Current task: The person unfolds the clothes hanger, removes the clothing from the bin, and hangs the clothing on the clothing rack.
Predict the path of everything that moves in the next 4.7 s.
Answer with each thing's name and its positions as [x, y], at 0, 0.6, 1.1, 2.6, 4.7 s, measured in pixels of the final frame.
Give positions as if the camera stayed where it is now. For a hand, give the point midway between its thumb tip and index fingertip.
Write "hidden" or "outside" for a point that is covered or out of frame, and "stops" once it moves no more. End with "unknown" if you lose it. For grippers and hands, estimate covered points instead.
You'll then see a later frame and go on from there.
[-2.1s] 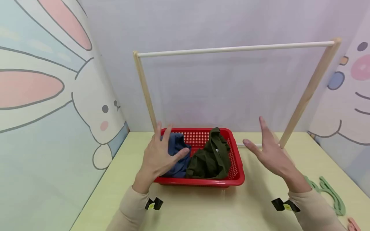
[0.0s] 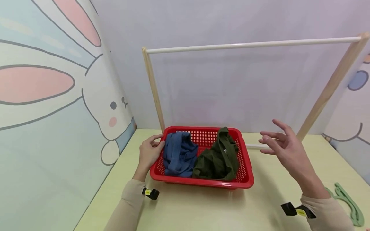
right hand: [270, 130] [292, 129] [326, 140] outside unknown

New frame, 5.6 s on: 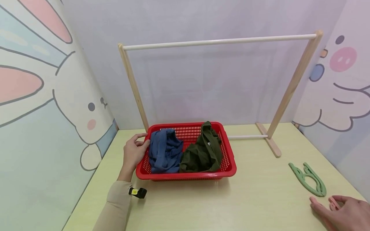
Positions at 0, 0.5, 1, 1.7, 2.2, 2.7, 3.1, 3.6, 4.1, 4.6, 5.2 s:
pink folding clothes hanger: [330, 213] [330, 206] [329, 192] [313, 140] [274, 121] [254, 118] [254, 117] [250, 120] [250, 120] [248, 120] [238, 121]
left hand: [146, 138] [146, 138] [146, 139] [146, 138] [146, 138] [146, 138] [146, 138] [146, 138] [148, 124] [174, 111] [192, 119]
right hand: [329, 211] [328, 198] [328, 174] [312, 130] [279, 112] [261, 111] [260, 111] [254, 113] [252, 113] [249, 113] [238, 117]

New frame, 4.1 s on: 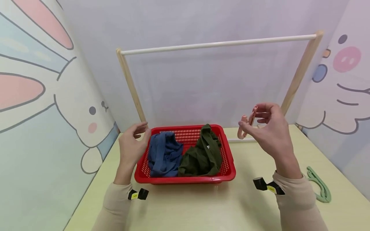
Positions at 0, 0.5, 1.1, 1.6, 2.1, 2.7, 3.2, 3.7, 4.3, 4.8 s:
pink folding clothes hanger: [247, 123] [244, 124] [235, 125] [230, 126] [222, 128] [219, 129] [210, 131] [212, 136] [211, 139] [209, 139]
left hand: [146, 127] [172, 115] [190, 122] [209, 134] [217, 139] [213, 137] [205, 131] [206, 133] [204, 127] [196, 124]
right hand: [251, 115] [247, 116] [236, 119] [231, 121] [223, 124] [220, 126] [223, 121] [220, 129] [218, 130] [221, 128]

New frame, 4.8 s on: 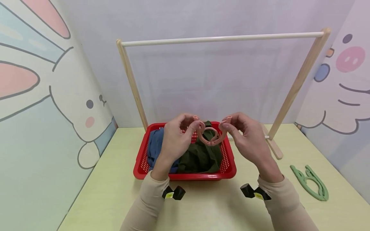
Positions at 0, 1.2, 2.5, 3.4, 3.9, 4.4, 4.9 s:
pink folding clothes hanger: [212, 137] [207, 127] [212, 124] [206, 113] [206, 117] [209, 116] [206, 117]
left hand: [199, 121] [175, 113] [182, 137] [181, 136] [177, 133] [185, 129] [195, 127]
right hand: [225, 126] [238, 119] [248, 114] [238, 117] [233, 126] stops

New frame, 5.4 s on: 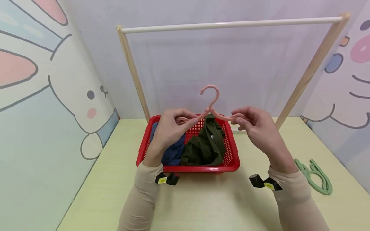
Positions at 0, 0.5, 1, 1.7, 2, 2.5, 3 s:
pink folding clothes hanger: [210, 110] [209, 111] [209, 111] [203, 108] [198, 104] [196, 104] [198, 112]
left hand: [198, 120] [197, 121] [198, 121] [191, 118] [185, 114] [184, 115] [185, 120]
right hand: [235, 117] [235, 117] [234, 118] [245, 112] [248, 109] [248, 109] [253, 102]

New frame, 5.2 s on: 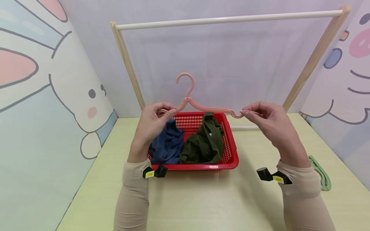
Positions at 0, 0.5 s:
pink folding clothes hanger: [188, 101] [195, 104]

